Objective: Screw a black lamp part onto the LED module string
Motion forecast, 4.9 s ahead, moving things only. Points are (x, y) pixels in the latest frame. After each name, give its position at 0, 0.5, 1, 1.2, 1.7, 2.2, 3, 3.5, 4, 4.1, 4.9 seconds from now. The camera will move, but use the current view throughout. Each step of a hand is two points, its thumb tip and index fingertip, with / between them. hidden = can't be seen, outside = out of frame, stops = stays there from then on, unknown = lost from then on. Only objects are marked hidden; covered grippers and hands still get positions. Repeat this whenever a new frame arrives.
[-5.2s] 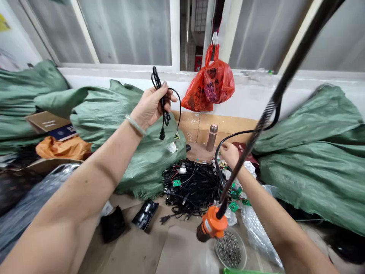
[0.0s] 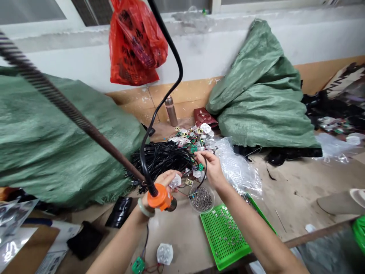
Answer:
white LED module with green board and black cord: (175, 181) (187, 180) (185, 176) (184, 176) (182, 175) (182, 176) (183, 180) (184, 180) (181, 185) (179, 186) (156, 206)
left hand: (178, 173)/(180, 177) (193, 173)/(190, 176) (189, 168)/(187, 173) (189, 170)/(187, 173) (186, 169)/(186, 167) (188, 169)/(184, 173) (189, 172)/(189, 168) (193, 177)/(188, 178) (192, 189)/(187, 187) (189, 190)/(185, 187) (167, 199)/(163, 194)
right hand: (197, 155)/(195, 155) (196, 181)/(193, 179) (193, 173)/(193, 172) (188, 169)/(189, 168) (191, 169)/(190, 169) (198, 151)/(197, 153) (197, 163)/(202, 169) (202, 163)/(205, 169) (193, 184)/(191, 183) (194, 187)/(189, 184) (199, 162)/(200, 160)

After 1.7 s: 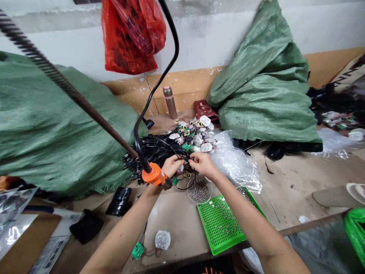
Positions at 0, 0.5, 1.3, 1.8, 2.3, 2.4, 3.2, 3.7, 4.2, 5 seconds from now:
white LED module with green board and black cord: (181, 167) (180, 168) (181, 172) (182, 172) (180, 176) (178, 177) (154, 195) (121, 204) (125, 216) (142, 212)
left hand: (185, 161)/(185, 160) (187, 161)/(183, 165) (188, 164)/(188, 160) (192, 169)/(187, 170) (190, 181)/(185, 179) (187, 181)/(183, 178) (165, 189)/(162, 185) (134, 183)/(132, 181) (122, 203)/(119, 208) (137, 215)/(136, 213)
right hand: (190, 161)/(189, 161) (197, 143)/(196, 145) (196, 156)/(201, 162) (201, 156)/(204, 162) (192, 176)/(189, 175) (192, 179)/(187, 175) (199, 155)/(199, 153) (198, 153)/(196, 147) (179, 211)/(178, 209) (158, 215)/(158, 215)

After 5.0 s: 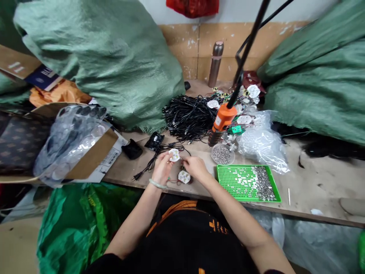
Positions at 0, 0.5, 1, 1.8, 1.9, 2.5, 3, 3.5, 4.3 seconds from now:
white LED module with green board and black cord: (174, 155) (183, 163) (183, 167) (185, 163) stops
left hand: (173, 153)/(171, 153) (181, 161)/(179, 161) (170, 148)/(170, 146) (178, 146)/(179, 144) (184, 146)/(186, 146) (209, 117)/(213, 114) (209, 112)/(210, 110) (213, 94)/(211, 94) (215, 100)/(213, 105)
right hand: (185, 162)/(184, 163) (189, 155)/(188, 156) (202, 158)/(202, 158) (230, 141)/(229, 143) (233, 138)/(231, 142) (231, 146)/(229, 147) (233, 143)/(230, 146) (239, 126)/(235, 133) (231, 142)/(228, 147)

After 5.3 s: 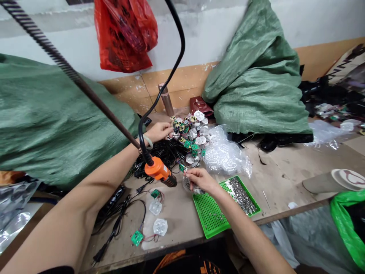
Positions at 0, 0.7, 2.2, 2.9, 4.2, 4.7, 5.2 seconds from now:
white LED module with green board and black cord: (188, 181) (211, 164) (213, 172) (254, 188) hidden hidden (189, 223)
left hand: (173, 130)/(171, 135) (157, 132)/(155, 132) (153, 130)/(154, 132) (179, 144)/(178, 144) (142, 129)/(143, 127) (160, 263)/(164, 217) (101, 249)/(107, 239)
right hand: (182, 175)/(184, 180) (205, 146)/(200, 148) (204, 157)/(204, 163) (250, 164)/(243, 166) unknown

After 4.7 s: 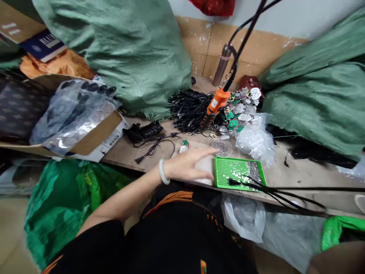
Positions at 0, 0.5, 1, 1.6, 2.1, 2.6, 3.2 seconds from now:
white LED module with green board and black cord: hidden (225, 166) (200, 170) (197, 168) (199, 170) (199, 171) (195, 168)
left hand: (211, 175)/(218, 152) (155, 155)/(157, 152) (170, 177)/(177, 174) (158, 169)/(162, 163) (146, 163)/(152, 160) (161, 166)/(163, 165) (180, 167)/(180, 158)

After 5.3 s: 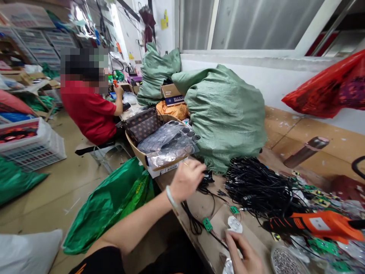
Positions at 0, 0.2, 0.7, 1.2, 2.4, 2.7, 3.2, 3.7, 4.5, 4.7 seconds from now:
clear plastic sheet of black discs: (170, 141) (170, 138) (180, 147) (180, 136) (184, 149) (187, 151) (187, 153) (184, 156) (184, 166) (184, 166)
round black lamp part: hidden hidden hidden hidden hidden hidden (179, 158) (176, 148) outside outside
left hand: (201, 175)/(204, 168) (175, 155)/(177, 155) (184, 170)/(187, 168) (161, 125)/(165, 124) (182, 154)/(184, 150) (182, 153)/(183, 152) (181, 152)/(181, 155) (178, 142)/(177, 146) outside/(230, 273) outside
right hand: (222, 231)/(220, 230) (204, 194)/(203, 195) (192, 153)/(190, 153) (193, 137)/(188, 139) (189, 158)/(191, 154) (188, 157)/(190, 155) (188, 160)/(189, 156) (190, 157)/(190, 157) outside outside

